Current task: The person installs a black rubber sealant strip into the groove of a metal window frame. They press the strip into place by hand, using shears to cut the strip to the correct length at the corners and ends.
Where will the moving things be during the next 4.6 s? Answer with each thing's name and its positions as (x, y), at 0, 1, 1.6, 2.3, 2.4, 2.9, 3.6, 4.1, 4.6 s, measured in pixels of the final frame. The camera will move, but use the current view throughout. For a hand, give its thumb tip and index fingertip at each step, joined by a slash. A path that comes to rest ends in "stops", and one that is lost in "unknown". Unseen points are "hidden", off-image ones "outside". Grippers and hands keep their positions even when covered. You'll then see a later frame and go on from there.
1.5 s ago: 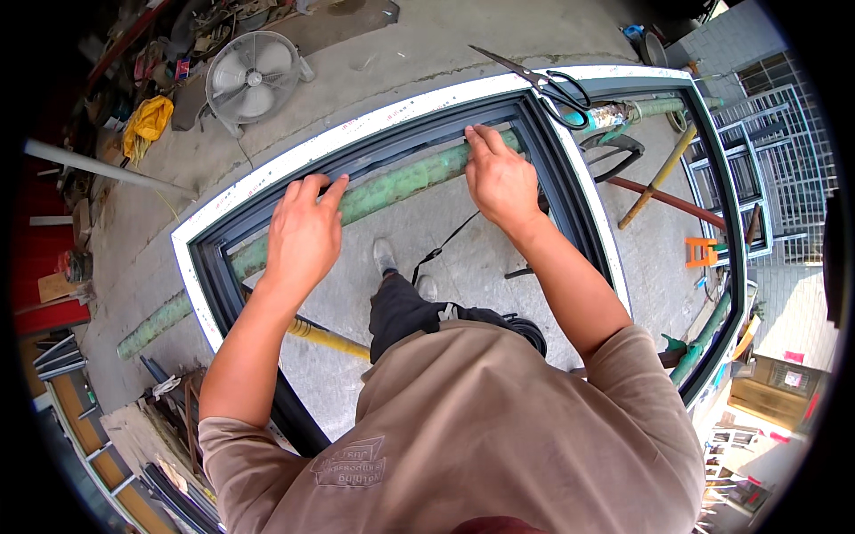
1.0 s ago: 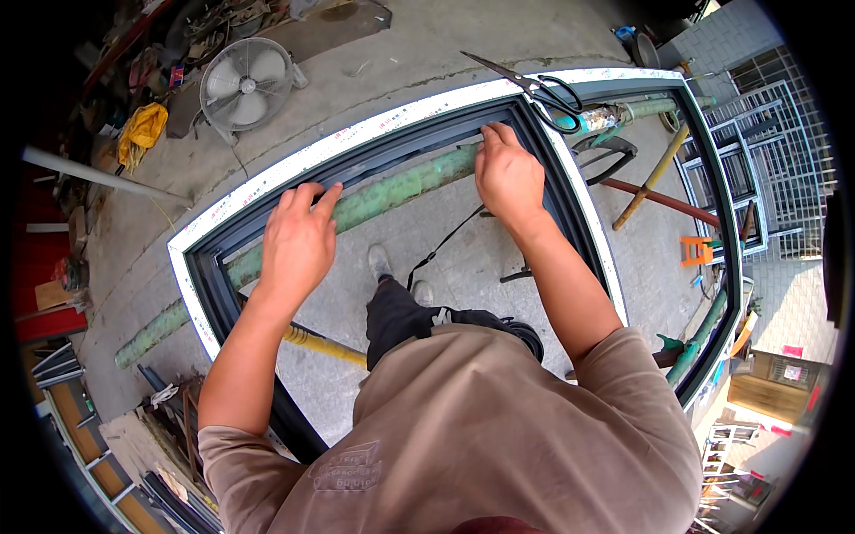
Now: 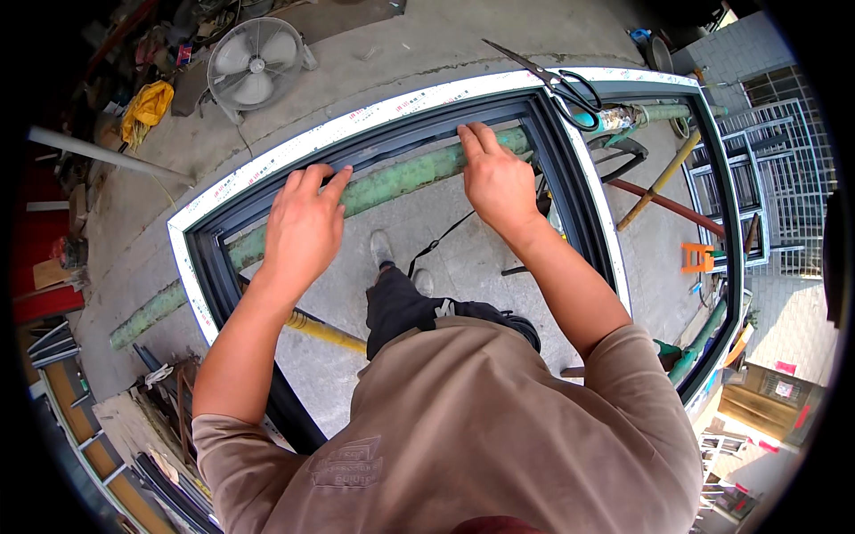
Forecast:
black rubber sealant strip: (405, 147) (387, 152) (377, 154) (371, 157) (379, 158) (413, 146) (535, 157) (545, 151) (549, 174)
left hand: (335, 209)/(345, 169) (339, 210)/(348, 170) (338, 208)/(349, 170) (339, 209)/(348, 170) (339, 209)/(347, 171) (339, 209)/(346, 172) (350, 235)/(351, 191) (353, 247)/(348, 197) (358, 235)/(360, 198)
right hand: (472, 162)/(466, 130) (440, 173)/(430, 147) (423, 173)/(411, 146) (410, 185)/(401, 150) (419, 182)/(412, 146) (467, 155)/(483, 124) (513, 152)/(531, 127) (536, 159)/(551, 132) (539, 189)/(559, 157)

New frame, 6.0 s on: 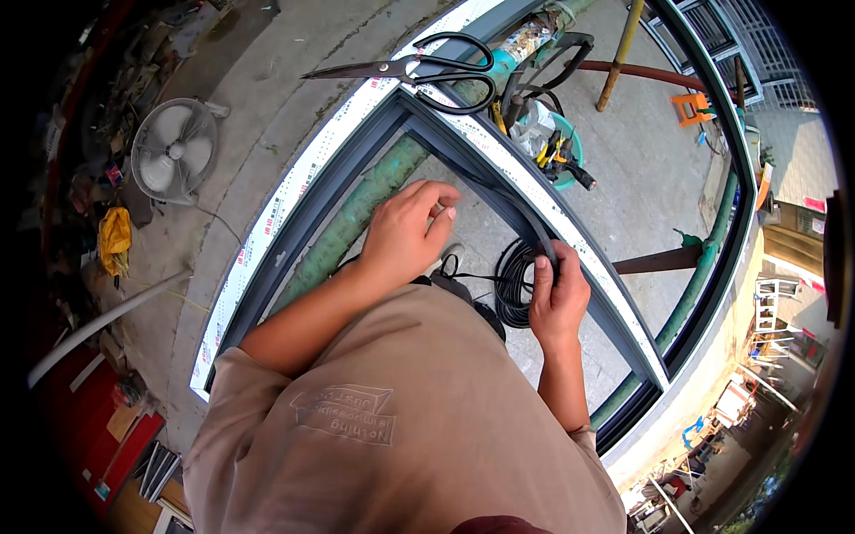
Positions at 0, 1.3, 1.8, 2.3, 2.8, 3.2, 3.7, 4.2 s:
black rubber sealant strip: (514, 210) (478, 202) (472, 195) (477, 193) (479, 197) (482, 197) (490, 206) (489, 206)
left hand: (450, 215)/(453, 198) (413, 170)/(425, 150) (413, 178)/(426, 144) (415, 193)/(434, 152) (421, 207)/(442, 160) (431, 217)/(449, 171) (446, 233)/(468, 191) (440, 232)/(466, 190)
right hand: (538, 259)/(547, 247) (518, 255)/(518, 242) (519, 250)/(516, 233) (522, 243)/(520, 226) stops

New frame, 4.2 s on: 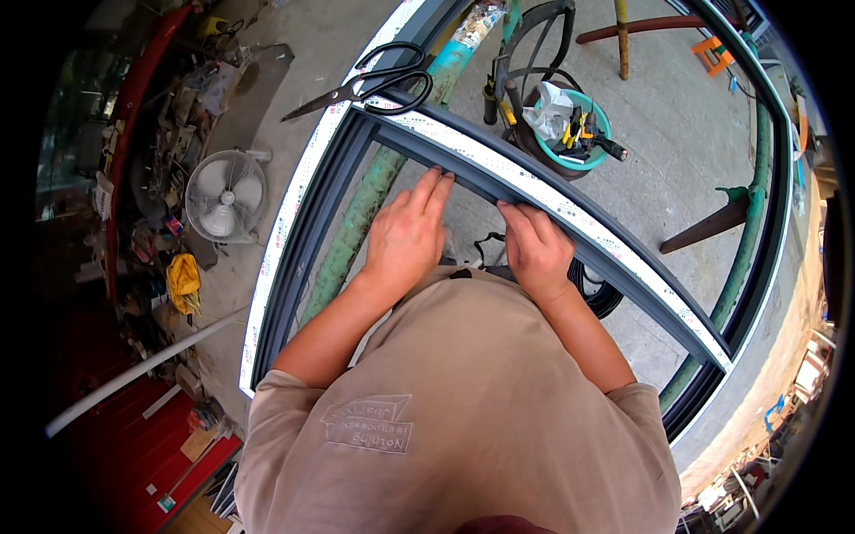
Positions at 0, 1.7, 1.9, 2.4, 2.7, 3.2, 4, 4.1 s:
black rubber sealant strip: (474, 190) (462, 184) (467, 184) (464, 183) (465, 183) (469, 186) (442, 174) (443, 171)
left hand: (436, 224)/(447, 179) (437, 218)/(448, 176) (441, 218)/(455, 178) (442, 186)/(451, 184) (444, 185)/(450, 185) (440, 186)/(447, 183) (388, 179)/(383, 159) (389, 183)/(384, 158)
right hand: (514, 220)/(504, 205) (501, 237)/(478, 193) (501, 238)/(479, 193) (494, 221)/(480, 188) (499, 223)/(478, 189) (507, 229)/(487, 195) stops

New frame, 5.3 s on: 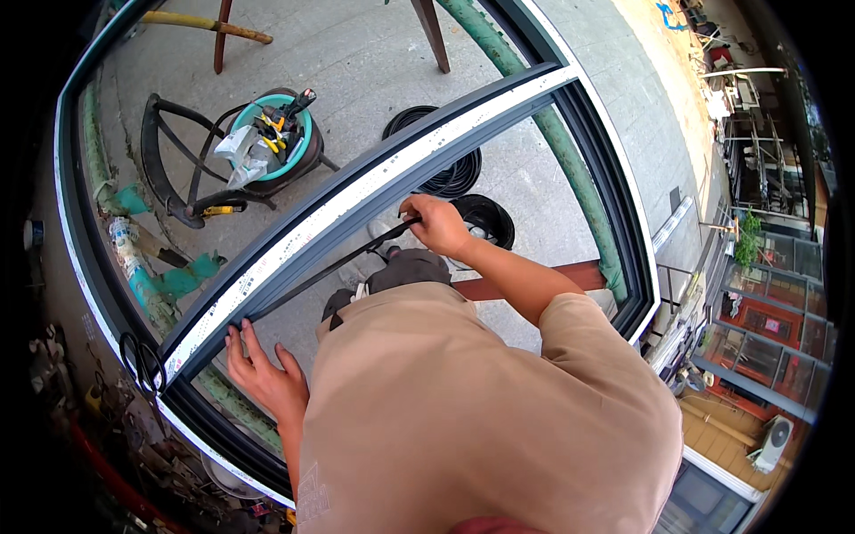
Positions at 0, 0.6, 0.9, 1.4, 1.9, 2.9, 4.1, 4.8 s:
black-handled metal shears: (147, 378) (147, 378) (147, 378) (147, 378) (147, 378) (147, 378) (147, 386) (121, 380)
black rubber sealant strip: (334, 266) (345, 252) (337, 257) (345, 257) (376, 230) (442, 180) (337, 233) (360, 227)
left hand: (274, 350)/(246, 322) (260, 350)/(238, 324) (264, 354)/(240, 323) (278, 364)/(243, 317) (272, 363)/(239, 316) (264, 362)/(234, 319) (161, 399)/(139, 396) (131, 401)/(123, 399)
right hand: (415, 226)/(407, 211) (427, 188)/(424, 208) (421, 193)/(430, 202) (442, 196)/(450, 200) (501, 151)/(484, 172) (546, 129)/(545, 123) (543, 123)/(544, 117) (534, 119)/(535, 113)

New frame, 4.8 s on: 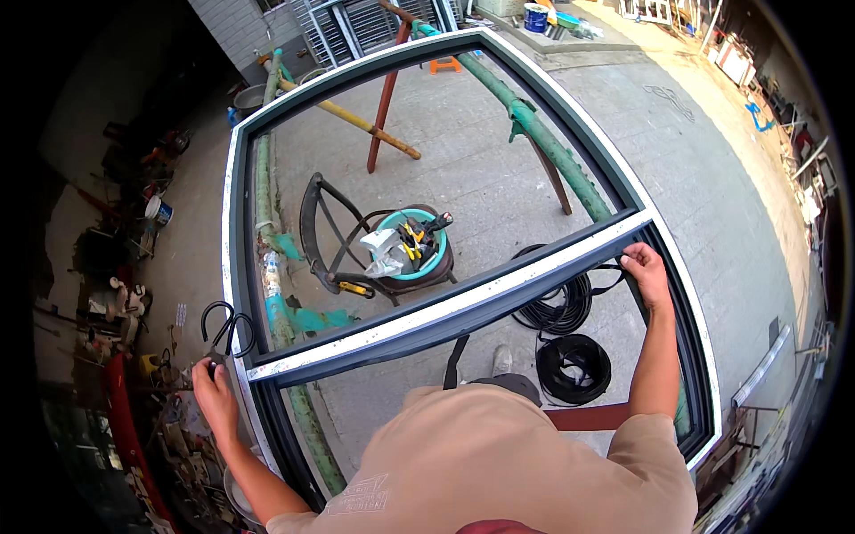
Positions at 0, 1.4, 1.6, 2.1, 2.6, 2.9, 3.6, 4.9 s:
black-handled metal shears: (218, 351) (635, 292) (635, 299) (613, 325) (648, 343) (639, 309) (664, 256) (671, 259)
black rubber sealant strip: (468, 334) (549, 321) (536, 318) (505, 325) (541, 313) (617, 290) (639, 264) (609, 263)
left hand: (218, 368)/(211, 362) (619, 304)/(608, 310) (606, 307)/(599, 309) (591, 324)/(600, 316) (607, 286)/(612, 286) (618, 289)/(626, 276) (625, 272)/(636, 261) (640, 263)/(643, 273)
right hand: (622, 261)/(624, 255) (630, 307)/(632, 294) (668, 316)/(667, 299) (622, 351)/(621, 343) (629, 360)/(636, 368) (615, 315)/(619, 313) (648, 280)/(659, 276) (651, 272)/(659, 274)

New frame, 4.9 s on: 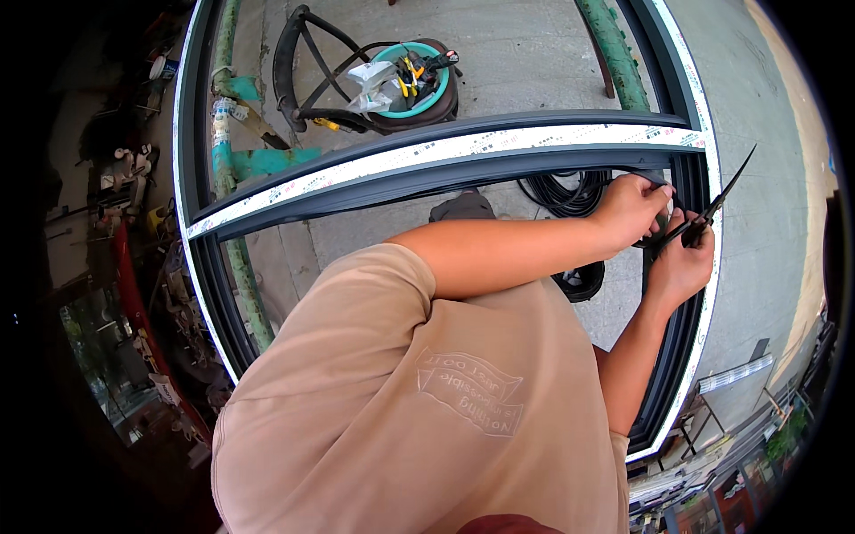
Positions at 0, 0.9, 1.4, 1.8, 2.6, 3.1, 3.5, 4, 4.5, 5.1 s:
black-handled metal shears: (709, 212) (695, 239) (693, 238) (694, 238) (695, 238) (690, 241) (691, 242) (689, 240) (679, 230) (675, 222)
black rubber sealant strip: (628, 170) (464, 188) (464, 191) (465, 189) (483, 188) (554, 183) (558, 178) (561, 177) (604, 176) (620, 178)
left hand: (668, 193)/(668, 207) (398, 206)/(404, 202) (369, 197)/(381, 203) (370, 194)/(381, 201) (382, 195)/(394, 203) (472, 184)/(489, 189) (491, 174)/(509, 187) (487, 173)/(511, 185) (535, 172)/(554, 186) (567, 174)/(570, 207)

